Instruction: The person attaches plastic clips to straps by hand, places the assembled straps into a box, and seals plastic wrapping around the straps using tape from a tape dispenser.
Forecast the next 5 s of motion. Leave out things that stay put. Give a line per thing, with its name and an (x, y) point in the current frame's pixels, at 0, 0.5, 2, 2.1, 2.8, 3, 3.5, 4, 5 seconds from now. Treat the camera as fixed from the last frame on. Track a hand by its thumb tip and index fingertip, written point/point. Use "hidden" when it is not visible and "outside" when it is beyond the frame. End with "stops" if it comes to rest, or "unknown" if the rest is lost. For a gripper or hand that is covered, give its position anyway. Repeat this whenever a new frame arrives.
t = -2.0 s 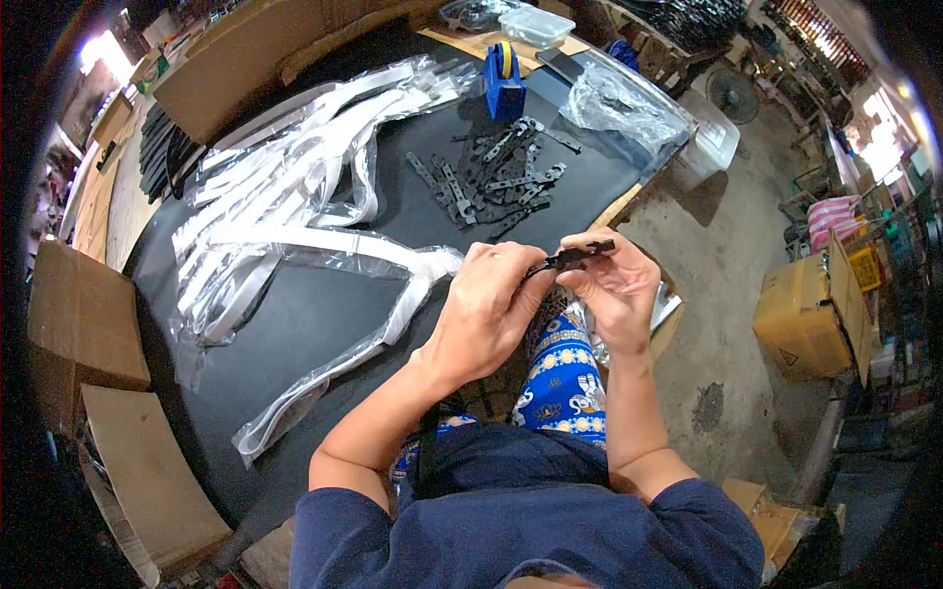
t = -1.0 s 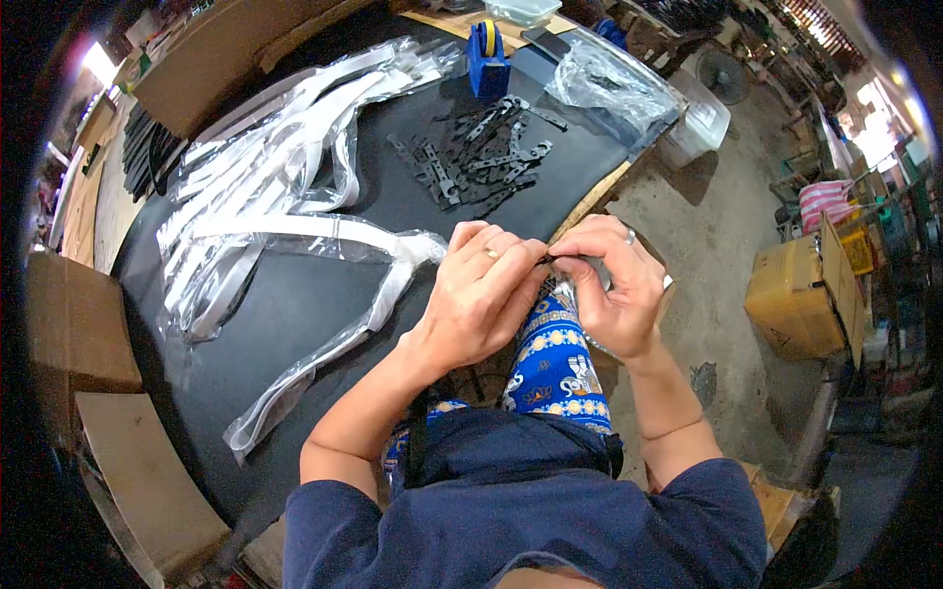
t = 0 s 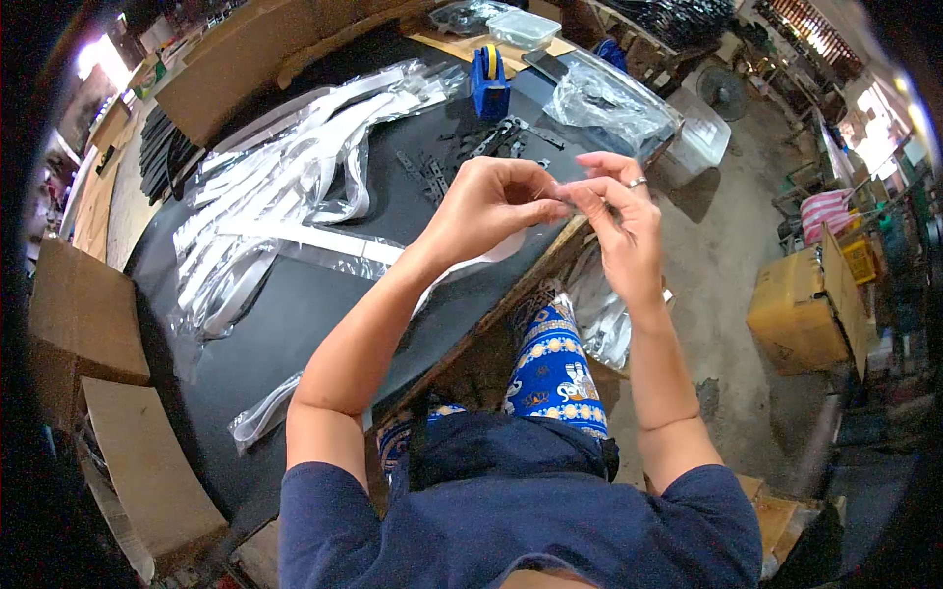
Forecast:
white Y-shaped strap in clear wrap: (405, 262) (423, 193) (782, 190) (783, 192) (716, 236) (728, 231) (730, 261) (761, 240) (636, 269)
left hand: (556, 213)/(552, 203) outside (767, 298)/(764, 228) (766, 292)/(760, 234) (793, 249)/(792, 210) (812, 220)/(802, 196) (746, 202)/(729, 196) (596, 263)/(606, 241) (599, 256)/(597, 244)
right hand: (572, 192)/(567, 190) (491, 97)/(443, 98) (832, 72)/(807, 39) (833, 76)/(807, 41) (755, 157)/(726, 155) (690, 210)/(675, 221) (704, 238)/(711, 210) (680, 274)/(677, 266) (623, 311)/(642, 315)

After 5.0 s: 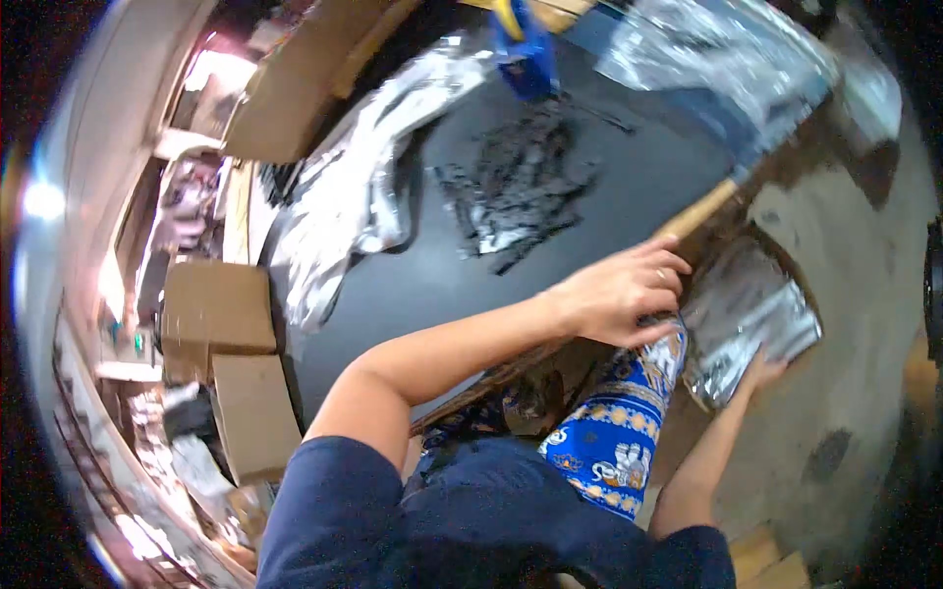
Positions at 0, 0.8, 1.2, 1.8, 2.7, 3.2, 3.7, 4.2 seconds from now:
white Y-shaped strap in clear wrap: (759, 327) (695, 423) stops
second white Y-shaped strap in clear wrap: hidden (363, 169) (314, 237) (372, 388) (390, 362) (384, 353) (367, 377) (368, 374)
left hand: (671, 330)/(673, 310) (393, 149)/(378, 133) (329, 207)/(325, 191) (400, 341)/(404, 305) (422, 293)/(439, 294) (342, 257)/(376, 224) (393, 317)/(415, 304) (376, 299)/(415, 280)
right hand: (764, 340)/(785, 350) (785, 420)/(795, 410) (591, 279)/(596, 252) (396, 265)/(397, 223) (416, 261)/(417, 229) (408, 295)/(400, 273) (391, 299)/(411, 261) (380, 266)/(389, 247)

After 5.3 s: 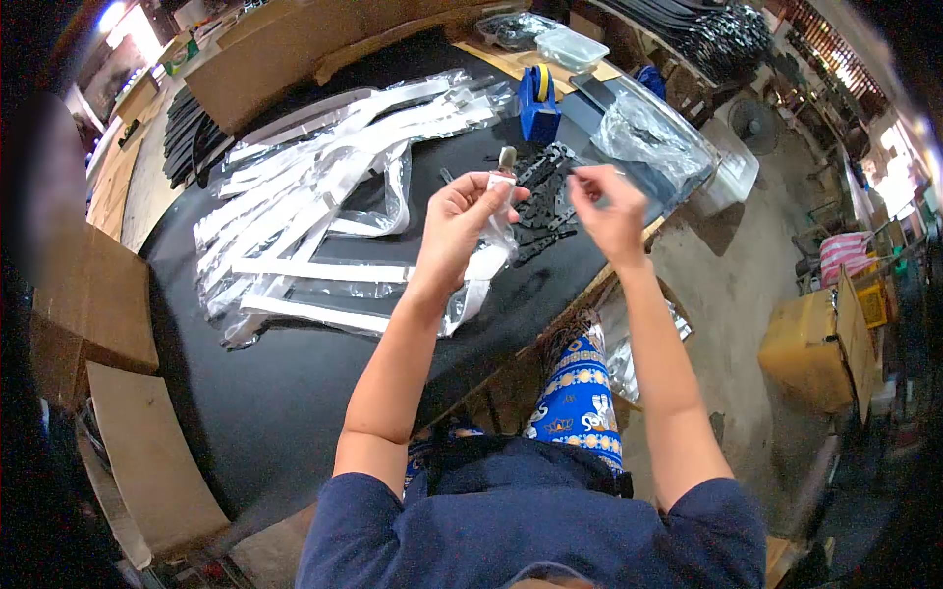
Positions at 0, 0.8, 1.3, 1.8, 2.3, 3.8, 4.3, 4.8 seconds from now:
second white Y-shaped strap in clear wrap: (463, 294) (427, 275) (443, 274) (447, 276) (452, 277) (495, 334) (493, 340) (463, 277)
second black plastic hanger clip: hidden (566, 228) (561, 222) (578, 223) (590, 231) (593, 214) (586, 221) (606, 218)
left hand: (504, 184)/(512, 180) (532, 204)/(531, 177) (549, 215)/(559, 189) (564, 233)/(571, 212) (574, 255)/(579, 229) (575, 232)/(581, 232) (569, 226)/(580, 253) (573, 241)/(568, 238)
right hand: (575, 182)/(579, 174) (570, 249)/(586, 241) (564, 252)/(560, 245) (577, 248)/(579, 241) (600, 230)/(601, 218) (610, 191)/(603, 201) (602, 198)/(608, 219) (612, 225)/(614, 215)

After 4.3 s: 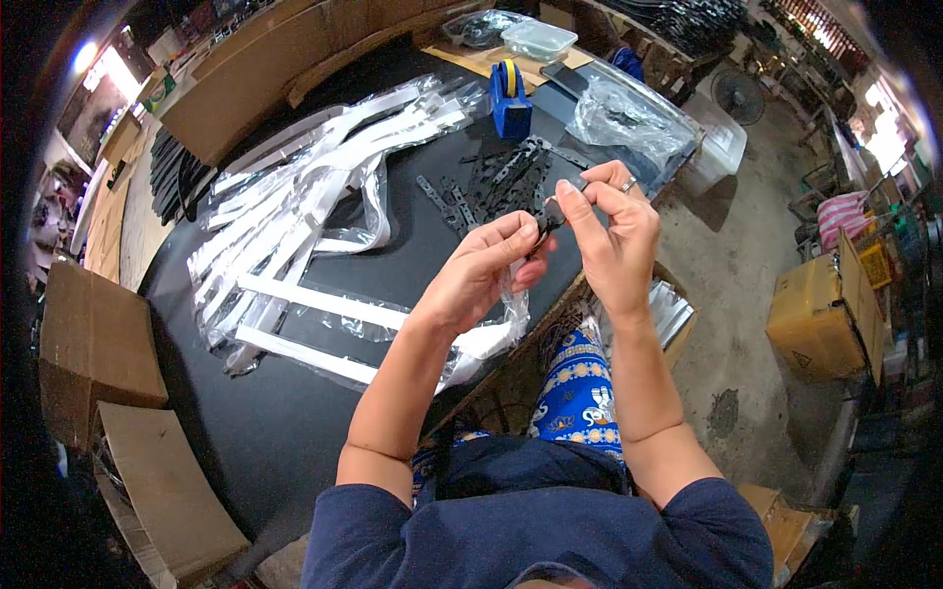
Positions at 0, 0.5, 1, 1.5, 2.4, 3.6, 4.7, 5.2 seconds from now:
second white Y-shaped strap in clear wrap: (469, 346) (435, 286) (444, 286) (445, 287) (443, 324) (434, 317) (433, 316) (453, 327)
second black plastic hanger clip: (551, 215) (573, 209) (598, 259) (584, 253) (611, 234) (608, 242) stops
left hand: (534, 222)/(551, 249) (543, 236)/(539, 234) (563, 271)/(570, 253) (565, 266)/(567, 252) (559, 266)/(558, 259) (565, 264)/(575, 255) (562, 254)/(571, 257) (554, 251)/(557, 238)
right hand: (565, 189)/(576, 210) (578, 216)/(579, 205) (598, 267)/(596, 246) (598, 251)/(592, 245) (621, 230)/(616, 217) (618, 239)/(609, 226) stops

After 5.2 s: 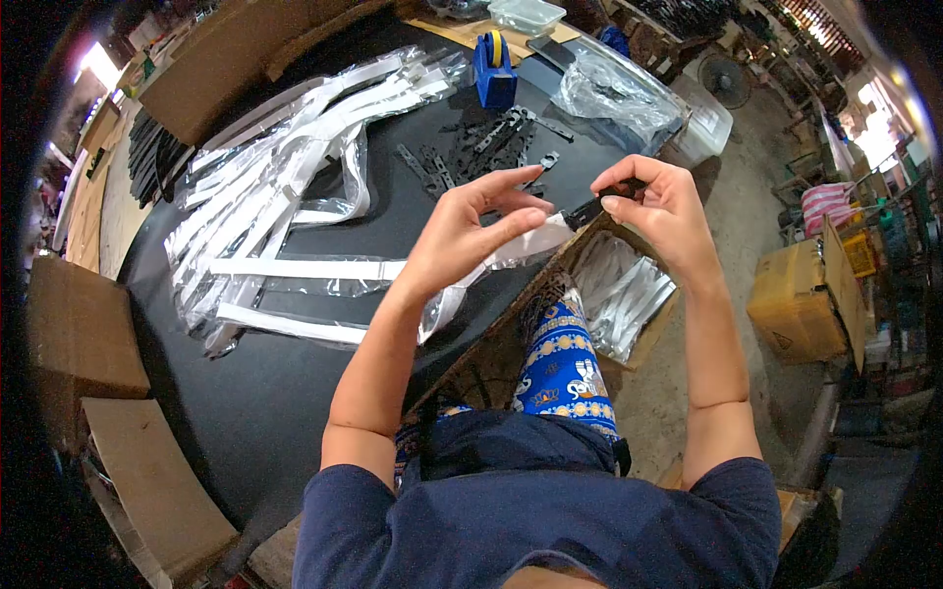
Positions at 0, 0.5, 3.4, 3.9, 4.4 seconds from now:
second white Y-shaped strap in clear wrap: (435, 294) (459, 290) hidden (285, 189) (337, 216)
left hand: (541, 216)/(544, 203) (599, 195)/(596, 190) unknown
right hand: (606, 203)/(597, 190) (628, 191)/(625, 183) unknown

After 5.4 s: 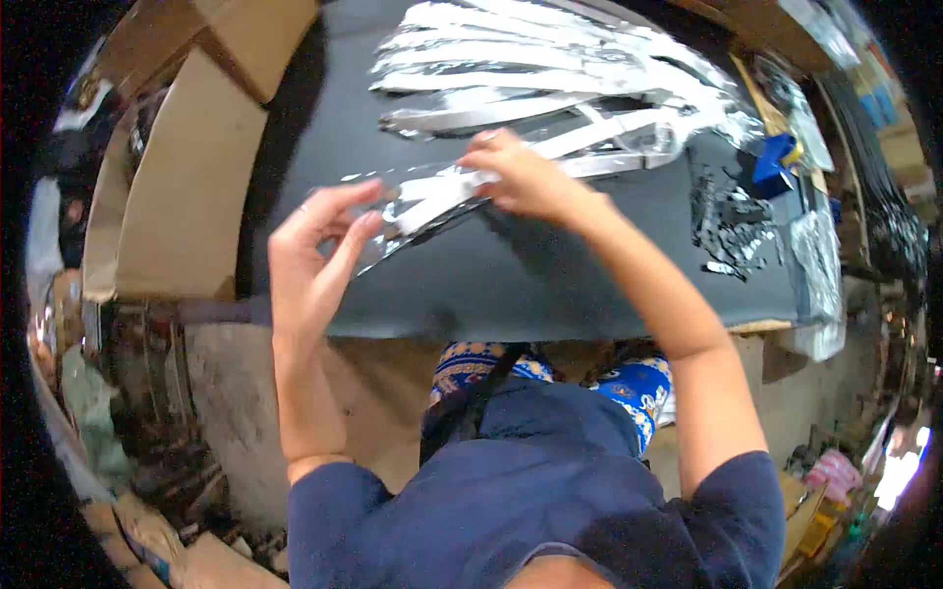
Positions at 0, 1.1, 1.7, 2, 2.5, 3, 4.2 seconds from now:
second white Y-shaped strap in clear wrap: (553, 155) (561, 154) (588, 164) (588, 167) (600, 168) (594, 191) (612, 242)
left hand: (366, 223)/(365, 191) (327, 228)/(322, 229) (353, 217)/(379, 199) (362, 221)/(382, 213) (416, 279)/(432, 280) (491, 331)/(490, 333) (542, 376)/(551, 377)
right hand: (483, 190)/(466, 165) (439, 202)/(443, 188) (451, 215)/(452, 186) (445, 237)/(444, 209) (488, 295)/(479, 282) (526, 350)/(511, 333) (574, 319)/(559, 309)

